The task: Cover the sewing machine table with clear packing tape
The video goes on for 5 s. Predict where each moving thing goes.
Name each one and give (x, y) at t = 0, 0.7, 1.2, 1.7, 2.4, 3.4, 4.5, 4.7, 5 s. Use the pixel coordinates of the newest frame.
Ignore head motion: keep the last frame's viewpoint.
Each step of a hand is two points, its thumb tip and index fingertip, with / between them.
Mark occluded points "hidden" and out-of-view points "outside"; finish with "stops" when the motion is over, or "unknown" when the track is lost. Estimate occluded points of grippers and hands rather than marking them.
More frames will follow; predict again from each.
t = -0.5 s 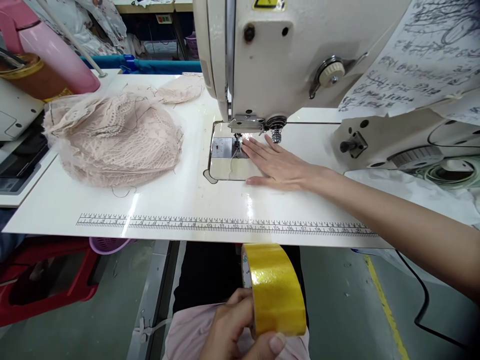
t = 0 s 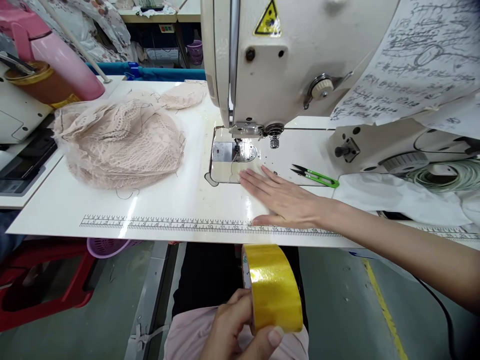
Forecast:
roll of yellowish clear packing tape: hidden (268, 287) (260, 281) (250, 271) (252, 273) (254, 289) stops
green thread snips: (317, 177) (317, 177) (317, 177) (317, 177) (314, 173) (298, 271) hidden hidden hidden
right hand: (251, 227)/(236, 179) (253, 242)/(236, 199) (252, 243)/(235, 199) (252, 247)/(235, 202) (325, 176)/(304, 163) (310, 264)/(293, 254) (297, 256)/(291, 263) (296, 259)/(289, 263) (291, 260)/(285, 263)

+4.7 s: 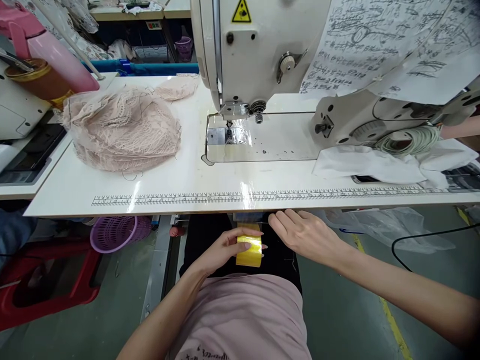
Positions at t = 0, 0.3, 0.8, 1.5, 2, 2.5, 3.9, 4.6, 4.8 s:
roll of yellowish clear packing tape: (249, 248) (249, 248) (243, 240) (245, 265) (245, 267) (244, 266) (246, 271) (245, 281) (246, 288)
green thread snips: hidden hidden (282, 213) (286, 175) stops
left hand: (254, 245)/(262, 234) (254, 245)/(261, 235) (249, 243)/(258, 237) (253, 270)/(262, 262) (252, 273)/(261, 264) (251, 272)/(260, 265) (254, 277)/(261, 268) (253, 285)/(261, 272) (252, 289)/(259, 276)
right hand: (284, 217)/(279, 223) (280, 219)/(275, 223) (289, 210)/(289, 211) (275, 214)/(257, 209) (255, 206)/(239, 195) (235, 215)/(226, 183) (256, 228)/(244, 212) (258, 217)/(243, 214) (259, 219)/(244, 221)

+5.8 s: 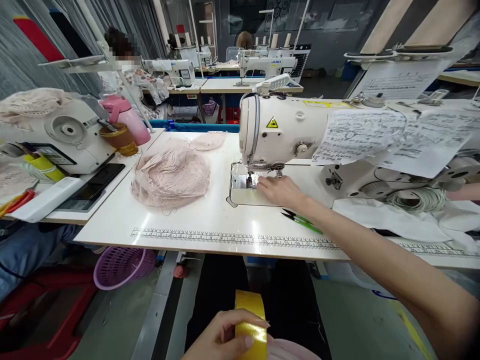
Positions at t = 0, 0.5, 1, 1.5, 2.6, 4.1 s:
roll of yellowish clear packing tape: (251, 326) (243, 316) (247, 320) (257, 345) (251, 327) (212, 191)
left hand: (253, 334)/(261, 324) (243, 317)/(252, 305) (256, 315)/(266, 288) (269, 340)/(281, 322) unknown
right hand: (269, 185)/(265, 188) (286, 195)/(276, 195) (248, 295)/(252, 275) (244, 313)/(264, 307) (259, 279)/(279, 292) (265, 180)/(277, 194)

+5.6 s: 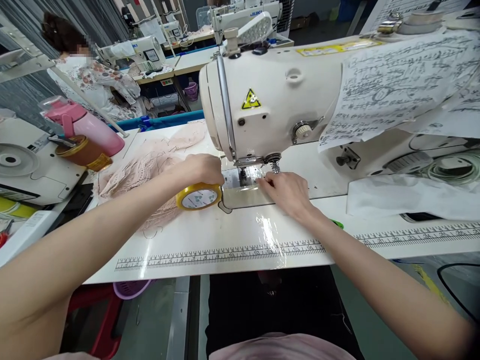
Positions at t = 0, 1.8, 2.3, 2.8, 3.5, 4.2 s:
right hand: (262, 178)/(271, 192) (263, 180)/(271, 192) (262, 180)/(273, 191) (283, 176)/(287, 187) (242, 212)/(251, 183) (271, 208)/(268, 188)

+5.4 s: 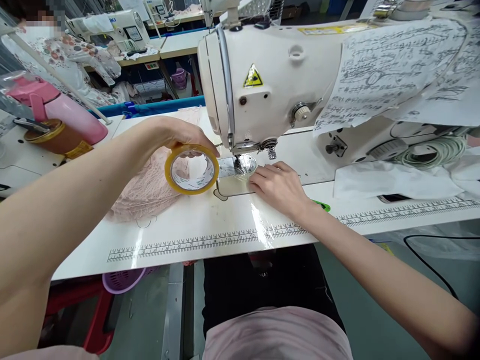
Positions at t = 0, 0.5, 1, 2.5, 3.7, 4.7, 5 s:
left hand: (217, 161)/(211, 161) (219, 157)/(216, 159) (219, 157)/(216, 158) (215, 156)/(202, 151) (216, 150)/(201, 148) stops
right hand: (258, 177)/(258, 186) (247, 187)/(253, 182) (246, 188)/(252, 182) (260, 173)/(255, 179) (268, 168)/(260, 176) (269, 175)/(265, 182) (273, 174)/(267, 183)

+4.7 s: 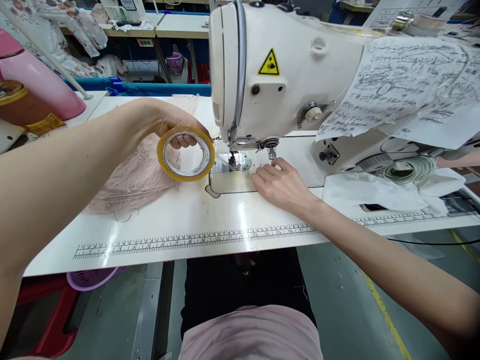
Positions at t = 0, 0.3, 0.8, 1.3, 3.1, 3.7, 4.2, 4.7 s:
roll of yellowish clear packing tape: (185, 153) (186, 153) (185, 154) hidden (180, 157) (178, 167) stops
right hand: (265, 175)/(259, 182) (268, 174)/(261, 183) (269, 157)/(260, 164) (258, 177)/(259, 180) (260, 159)/(262, 165) (266, 175)/(265, 179) (243, 163)/(258, 162) (244, 171)/(251, 142)

